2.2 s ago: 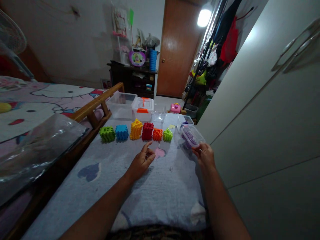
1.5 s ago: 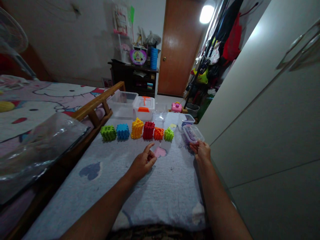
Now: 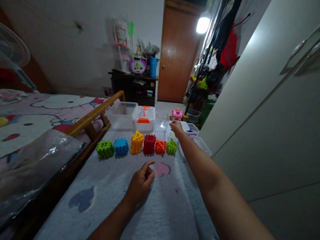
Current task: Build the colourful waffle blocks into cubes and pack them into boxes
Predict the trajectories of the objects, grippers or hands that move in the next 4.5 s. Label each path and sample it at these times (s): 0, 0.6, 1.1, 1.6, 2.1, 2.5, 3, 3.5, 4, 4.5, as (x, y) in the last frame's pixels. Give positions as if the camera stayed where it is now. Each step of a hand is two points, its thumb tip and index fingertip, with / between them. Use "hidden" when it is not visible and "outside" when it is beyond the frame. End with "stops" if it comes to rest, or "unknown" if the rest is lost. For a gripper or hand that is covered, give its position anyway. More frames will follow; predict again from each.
clear plastic tub: (162, 125) (163, 123) (165, 121) (170, 158) (159, 183) (160, 185) (160, 184) (159, 183) (161, 181) (164, 189)
clear plastic lid: hidden hidden hidden (171, 163) (160, 178) (160, 179) (160, 180) (155, 186) (143, 188) (120, 188)
left hand: (154, 172)/(156, 163) (154, 172)/(155, 164) (155, 173)/(156, 165) (135, 163)/(142, 157) (137, 162)/(141, 158) (144, 164)/(146, 158) (144, 163)/(145, 157) (137, 164)/(139, 166) (120, 160)/(121, 162) (96, 168)/(95, 162)

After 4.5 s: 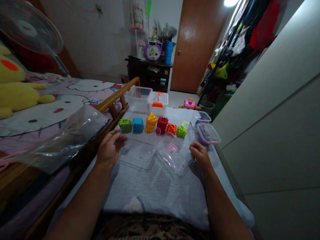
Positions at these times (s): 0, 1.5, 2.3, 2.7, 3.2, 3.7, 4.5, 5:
clear plastic tub: (174, 157) (160, 161) stops
lime green waffle block stack: (182, 129) (182, 129) (181, 129) (182, 128) (175, 136) (161, 152) (161, 147) (163, 146)
left hand: (121, 135)/(120, 132) (155, 142)/(154, 136) (154, 144)/(153, 137) (155, 143)/(154, 137) (156, 145)/(155, 138) stops
right hand: (190, 149)/(191, 149) (187, 144)/(187, 138) (181, 135)/(182, 117) (182, 134)/(183, 116) (177, 143)/(173, 121) (165, 157)/(159, 146) (165, 150)/(162, 141) (183, 135)/(182, 124)

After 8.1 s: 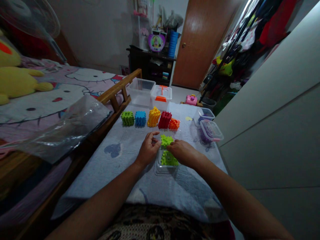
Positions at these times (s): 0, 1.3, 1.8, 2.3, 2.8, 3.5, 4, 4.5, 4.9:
clear plastic lid: hidden hidden hidden hidden (139, 143) (138, 144) (157, 156) (176, 155) (174, 152)
left hand: (160, 142)/(160, 134) (160, 142)/(160, 134) (161, 142)/(160, 134) (160, 141)/(159, 134) (138, 153)/(143, 133) (135, 155)/(143, 133) (151, 165)/(165, 138) (163, 162)/(185, 146) (156, 152)/(169, 138)
right hand: (173, 152)/(171, 154) (172, 153)/(169, 153) (171, 150)/(168, 150) (178, 149)/(175, 148) (189, 145)/(188, 146) (187, 147)/(186, 149) (188, 146)/(187, 148) (195, 145)/(194, 143) (192, 154)/(188, 146)

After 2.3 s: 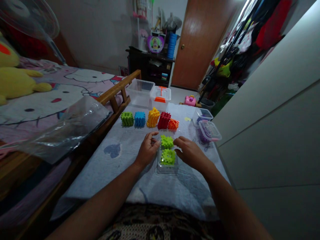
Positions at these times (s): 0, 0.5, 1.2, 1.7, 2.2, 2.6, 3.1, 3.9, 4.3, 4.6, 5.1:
clear plastic lid: hidden (139, 143) (137, 144) (157, 156) (175, 155) (173, 152) (171, 149) stops
left hand: (159, 141)/(158, 134) (137, 153)/(142, 133) (134, 155)/(143, 133) (150, 165)/(165, 138) (163, 162)/(184, 146) (155, 152)/(168, 138) (161, 148)/(155, 134) (162, 142)/(159, 138) stops
right hand: (177, 149)/(174, 147) (188, 145)/(187, 146) (186, 147)/(184, 149) (187, 146)/(186, 148) (194, 145)/(192, 143) (191, 154)/(187, 146) (186, 159)/(187, 151) (185, 157)/(183, 143) (183, 157)/(181, 141) stops

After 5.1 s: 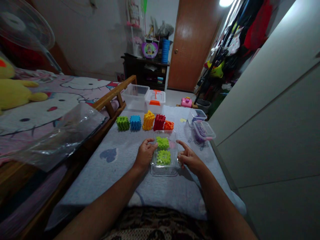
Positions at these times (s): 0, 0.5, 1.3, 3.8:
clear plastic tub: (164, 157) (164, 156) (182, 140) (182, 116)
clear plastic lid: (165, 150) (165, 149) (185, 131) (182, 111)
lime green waffle block stack: (162, 143) (162, 143) (181, 125) (179, 113)
lime green waffle block stack: (163, 157) (164, 158) (182, 138) (181, 118)
left hand: (159, 143)/(154, 141) (157, 144)/(154, 141) (163, 153)/(164, 146) unknown
right hand: (177, 157)/(176, 142) (175, 158)/(180, 159) (195, 140)/(200, 141) (182, 119)/(187, 119)

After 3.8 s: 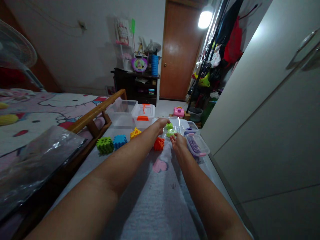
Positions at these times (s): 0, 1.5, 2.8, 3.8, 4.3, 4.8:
storage box with orange latches: (143, 119) (143, 120) (158, 168) (147, 190) (145, 189) (147, 187)
translucent lid with orange handle: (144, 110) (143, 110) (158, 155) (148, 179) (146, 177) (148, 175)
right hand: (173, 134)/(178, 134) (150, 121)/(150, 115) (168, 224)/(156, 196) (170, 165)/(169, 164) (174, 164)/(169, 169) (177, 162)/(174, 159)

